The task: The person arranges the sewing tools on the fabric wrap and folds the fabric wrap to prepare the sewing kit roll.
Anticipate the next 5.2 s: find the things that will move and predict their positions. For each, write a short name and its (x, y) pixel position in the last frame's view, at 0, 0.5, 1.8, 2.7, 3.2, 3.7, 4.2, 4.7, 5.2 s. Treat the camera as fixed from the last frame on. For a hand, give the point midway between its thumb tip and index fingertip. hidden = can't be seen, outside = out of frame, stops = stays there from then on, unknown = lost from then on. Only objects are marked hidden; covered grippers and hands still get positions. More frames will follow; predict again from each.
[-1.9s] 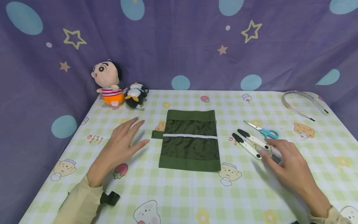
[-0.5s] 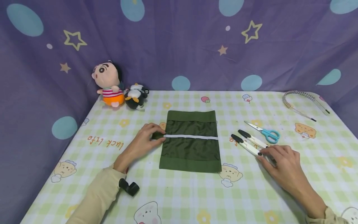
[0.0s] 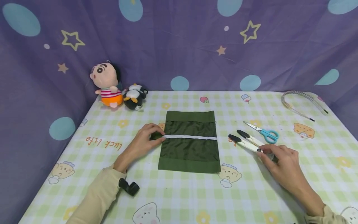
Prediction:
white thread snips with black cap: (245, 144) (244, 139) (232, 126) (203, 124) (200, 124) (195, 124) (192, 127) (189, 131) (188, 135)
right hand: (254, 152) (255, 143) (241, 121) (210, 115) (204, 112) (198, 112) (192, 114) (188, 117) (185, 120)

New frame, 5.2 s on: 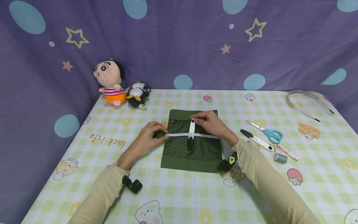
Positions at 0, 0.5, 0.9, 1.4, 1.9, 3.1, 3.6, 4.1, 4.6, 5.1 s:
white thread snips with black cap: (191, 134) (191, 137) (191, 139) (190, 141) stops
right hand: (188, 119) (187, 121) (186, 124) (185, 125) (185, 127) (201, 124) (221, 124) (242, 127) (256, 134) (265, 141)

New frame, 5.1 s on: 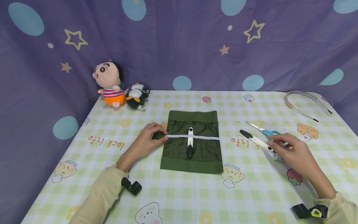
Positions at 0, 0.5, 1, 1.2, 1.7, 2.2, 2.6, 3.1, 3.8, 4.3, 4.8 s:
white thread snips with black cap: (256, 141) (256, 141) (256, 140) (256, 140) (256, 140) (256, 140) (255, 139) (256, 137) (252, 132) (250, 130) (246, 126)
right hand: (265, 141) (266, 146) (264, 149) (264, 150) (264, 150) (265, 149) (265, 147) (266, 141) (264, 133) (262, 128) (258, 123)

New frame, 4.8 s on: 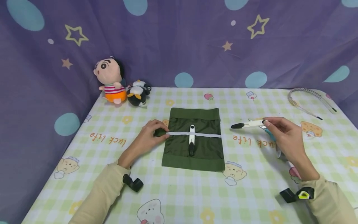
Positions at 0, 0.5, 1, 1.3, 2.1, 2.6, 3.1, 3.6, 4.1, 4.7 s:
white thread snips with black cap: (248, 124) (235, 121) (219, 117) (211, 119) (195, 120) (191, 119) (189, 120) (187, 122) (185, 125) (184, 127)
right hand: (261, 121) (246, 116) (228, 111) (218, 111) (199, 108) (193, 106) (190, 108) (187, 108) (183, 110) (181, 113)

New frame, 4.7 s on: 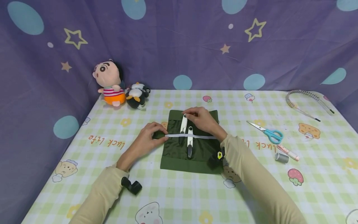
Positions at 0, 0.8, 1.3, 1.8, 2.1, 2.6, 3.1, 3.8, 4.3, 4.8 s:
white thread snips with black cap: (183, 129) (182, 132) (182, 135) (181, 140) stops
right hand: (180, 115) (178, 119) (177, 121) (176, 126) (176, 127) (176, 128) (176, 129) (183, 127) (206, 124) (228, 123)

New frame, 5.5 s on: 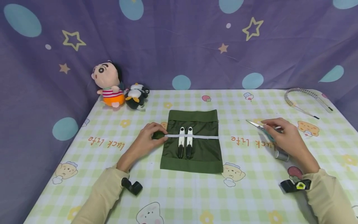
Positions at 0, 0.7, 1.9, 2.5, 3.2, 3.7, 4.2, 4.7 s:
blue-handled scissors: (264, 130) (264, 130) (265, 130) (265, 130) (265, 129) (266, 128) (265, 125) (259, 120)
right hand: (259, 124) (274, 128) (274, 133) (275, 132) (275, 131) (278, 129) (276, 123) (269, 118)

